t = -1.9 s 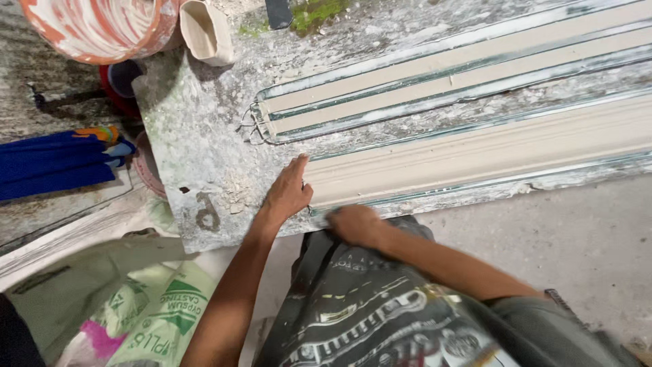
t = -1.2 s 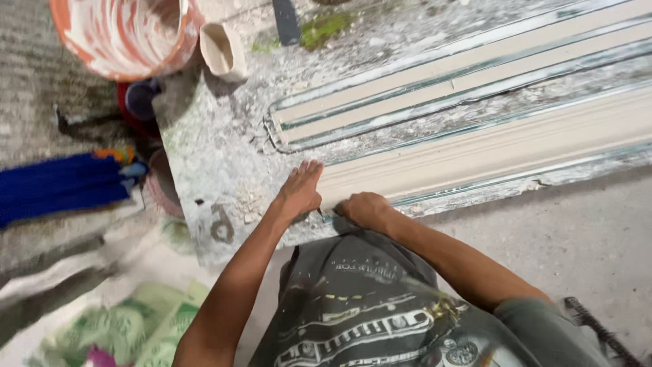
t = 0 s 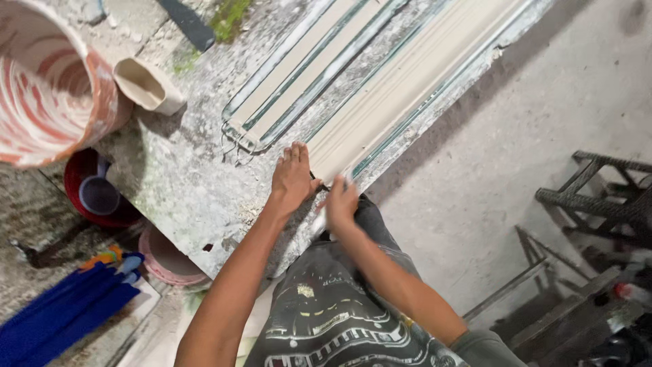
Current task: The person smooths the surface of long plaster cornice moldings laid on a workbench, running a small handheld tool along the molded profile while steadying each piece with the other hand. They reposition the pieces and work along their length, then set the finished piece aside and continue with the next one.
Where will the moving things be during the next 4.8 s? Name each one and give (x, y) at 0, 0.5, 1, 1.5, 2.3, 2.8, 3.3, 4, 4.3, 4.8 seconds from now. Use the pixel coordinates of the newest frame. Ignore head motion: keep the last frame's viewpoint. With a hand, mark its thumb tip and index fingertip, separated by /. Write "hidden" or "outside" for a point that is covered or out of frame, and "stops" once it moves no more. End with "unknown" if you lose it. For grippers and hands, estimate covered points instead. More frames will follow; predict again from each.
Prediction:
small white handheld scraping tool: (322, 216) (362, 169) (407, 125) (361, 163) (389, 136) (491, 58) (420, 123) (459, 91) outside (483, 57)
left hand: (320, 181)/(301, 143) (313, 189)/(292, 148) (310, 189)/(290, 149) (329, 152)/(317, 125) (374, 107)/(368, 79) (380, 105)/(375, 79) (389, 101)/(385, 75) (393, 100)/(387, 72) (464, 31)/(459, 2) (478, 11)/outside
right hand: (342, 168)/(341, 176) (388, 116)/(382, 127) (425, 81)/(414, 97) (384, 116)/(375, 130) (430, 81)/(428, 85) (517, 14)/(496, 27) (451, 68)/(433, 83) (479, 37)/(461, 61) outside outside

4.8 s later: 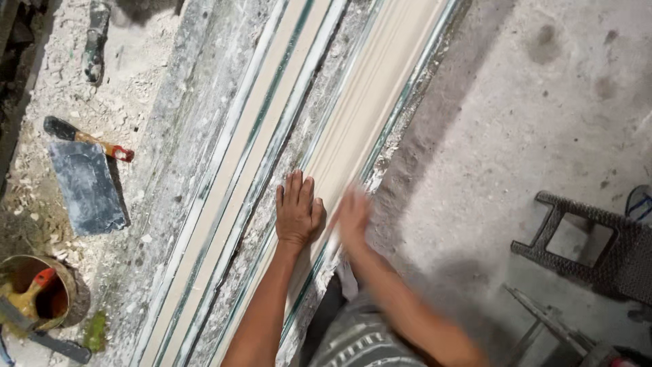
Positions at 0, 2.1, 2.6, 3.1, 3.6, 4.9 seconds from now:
small white handheld scraping tool: (332, 246) (433, 59) (368, 182) outside outside outside
left hand: (317, 200)/(308, 178) (368, 93)/(357, 71) (365, 88)/(360, 69) outside outside outside
right hand: (348, 175)/(356, 166) outside/(429, 14) (379, 118)/(380, 122) outside outside outside

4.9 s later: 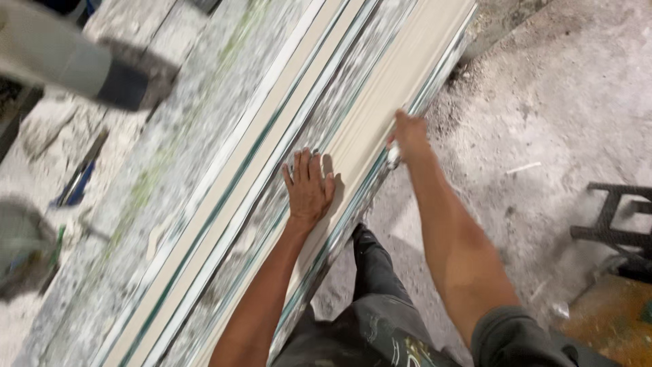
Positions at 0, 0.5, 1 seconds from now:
small white handheld scraping tool: (393, 153) (409, 121) (438, 90)
left hand: (332, 174)/(318, 153) (353, 142)/(343, 124) (354, 143)/(344, 125)
right hand: (395, 103)/(387, 121) (425, 74)/(424, 80) (448, 50)/(437, 59)

